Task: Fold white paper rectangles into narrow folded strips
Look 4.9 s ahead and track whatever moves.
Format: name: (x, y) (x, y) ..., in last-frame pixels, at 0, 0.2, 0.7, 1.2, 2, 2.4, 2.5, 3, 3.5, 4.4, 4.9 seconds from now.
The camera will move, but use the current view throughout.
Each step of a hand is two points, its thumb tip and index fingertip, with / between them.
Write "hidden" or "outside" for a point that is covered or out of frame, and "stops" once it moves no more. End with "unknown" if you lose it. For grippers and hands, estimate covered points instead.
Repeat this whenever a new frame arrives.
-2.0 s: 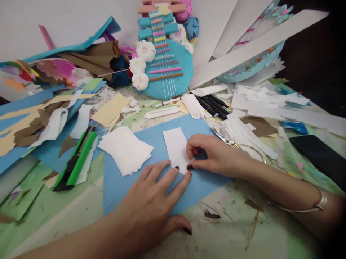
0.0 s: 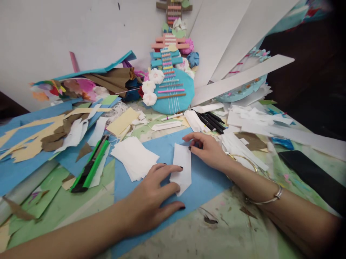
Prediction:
white paper rectangle with folded pointed ends: (182, 168) (183, 171) (189, 156) (182, 156) (172, 164) (172, 165) (173, 167) (175, 169) (174, 169) (173, 170) (175, 172)
left hand: (180, 202)/(178, 195) (175, 190)/(173, 189) (168, 177)/(175, 169) (172, 179)/(175, 169) (167, 174)/(175, 175) (170, 178)/(175, 178) (172, 183)/(178, 184) (172, 185)/(177, 190) (173, 182)/(178, 186) (171, 185)/(175, 186) (171, 189)/(174, 195)
right hand: (192, 149)/(183, 140) (186, 154)/(179, 144) (201, 147)/(197, 145) (198, 162)/(187, 153) (191, 175)/(179, 176) (189, 174)/(183, 181) (189, 174)/(183, 182) (194, 175)/(182, 191) (199, 181)/(182, 185) (191, 185)/(188, 187) (190, 184)/(184, 193)

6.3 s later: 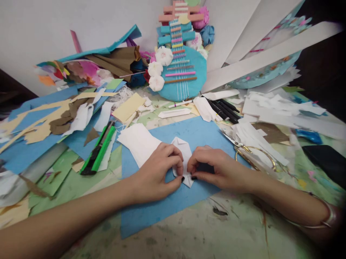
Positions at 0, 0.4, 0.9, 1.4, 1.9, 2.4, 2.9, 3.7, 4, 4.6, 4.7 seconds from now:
left hand: (178, 175)/(181, 176) (176, 176)/(178, 178) (178, 176)/(178, 178) (179, 174)/(180, 174) (178, 199)/(185, 186) (184, 211)/(182, 181) (186, 219)/(188, 191) (189, 225)/(191, 193) (188, 221)/(190, 186) (173, 186)/(184, 171) (173, 184)/(184, 171)
right hand: (194, 175)/(192, 175) (195, 177)/(188, 182) (198, 177)/(188, 191) (197, 177)/(187, 192) (198, 177)/(188, 192) (198, 178)/(188, 191) (197, 176)/(189, 189) (193, 175)/(187, 167) (193, 175)/(187, 167) (195, 176)/(190, 173) (196, 176)/(191, 176)

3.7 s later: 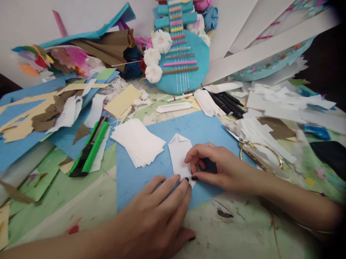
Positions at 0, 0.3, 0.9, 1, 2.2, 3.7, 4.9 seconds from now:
left hand: (192, 232)/(194, 195) (191, 227)/(192, 187) (174, 187)/(186, 172) (174, 186)/(185, 171) (179, 179)/(188, 186) (178, 180)/(184, 186) (191, 226)/(193, 195)
right hand: (195, 175)/(188, 167) (195, 175)/(189, 166) (198, 176)/(192, 173) (198, 176)/(193, 177) (203, 176)/(193, 195) (201, 176)/(187, 192) (203, 177)/(193, 194)

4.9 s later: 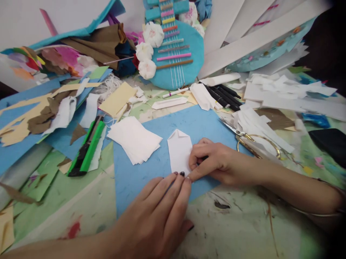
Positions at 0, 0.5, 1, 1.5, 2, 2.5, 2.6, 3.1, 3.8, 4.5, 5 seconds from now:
left hand: (187, 218)/(189, 189) (190, 217)/(193, 192) (185, 220)/(193, 200) (184, 223)/(192, 200) (182, 223)/(200, 202) (186, 235)/(203, 206) (190, 243)/(203, 206) (192, 245)/(201, 205) (193, 244)/(203, 211) (178, 201)/(187, 185) (178, 200)/(185, 187)
right hand: (199, 171)/(189, 187) (198, 170)/(190, 163) (194, 170)/(185, 160) (194, 170)/(191, 173) (194, 168)/(196, 168) (193, 167)/(199, 167) (193, 169)/(199, 168) (192, 171)/(201, 171) (194, 166)/(205, 168) (196, 189)/(195, 188) (198, 194)/(196, 193)

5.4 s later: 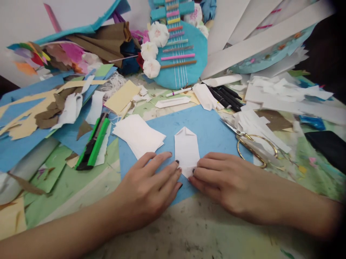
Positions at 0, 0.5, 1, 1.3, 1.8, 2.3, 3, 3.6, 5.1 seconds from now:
white paper rectangle with folded pointed ends: (187, 152) (187, 152) (187, 152) (181, 151) (186, 142) (188, 151) (184, 144) stops
left hand: (177, 184)/(184, 174) (179, 189)/(185, 174) (174, 172)/(176, 166) (169, 158)/(178, 155) (163, 148)/(168, 131) (168, 151)/(175, 146) (165, 152)/(170, 146) (165, 151)/(170, 153) (169, 150)/(168, 154)
right hand: (202, 187)/(204, 192) (202, 192)/(204, 191) (199, 187)/(201, 188) (188, 178)/(192, 180) (201, 158)/(194, 162) (209, 165)/(198, 151) (208, 144)/(203, 144) (207, 147)/(207, 148) (208, 146)/(207, 146)

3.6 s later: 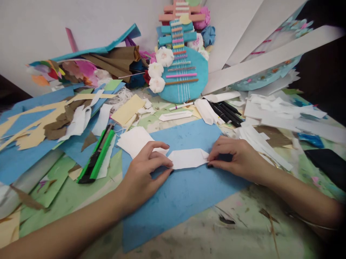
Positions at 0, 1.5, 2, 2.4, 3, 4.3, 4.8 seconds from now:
left hand: (168, 166)/(173, 168) (172, 164)/(171, 168) (170, 165)/(178, 167) (174, 183)/(182, 170) (172, 182)/(184, 166) (190, 188)/(186, 166) (179, 180)/(177, 173)
right hand: (210, 163)/(209, 164) (210, 162)/(209, 162) (209, 162)/(198, 166) (204, 180)/(196, 169) (213, 174)/(204, 163) (213, 170)/(214, 172) (215, 168)/(211, 165)

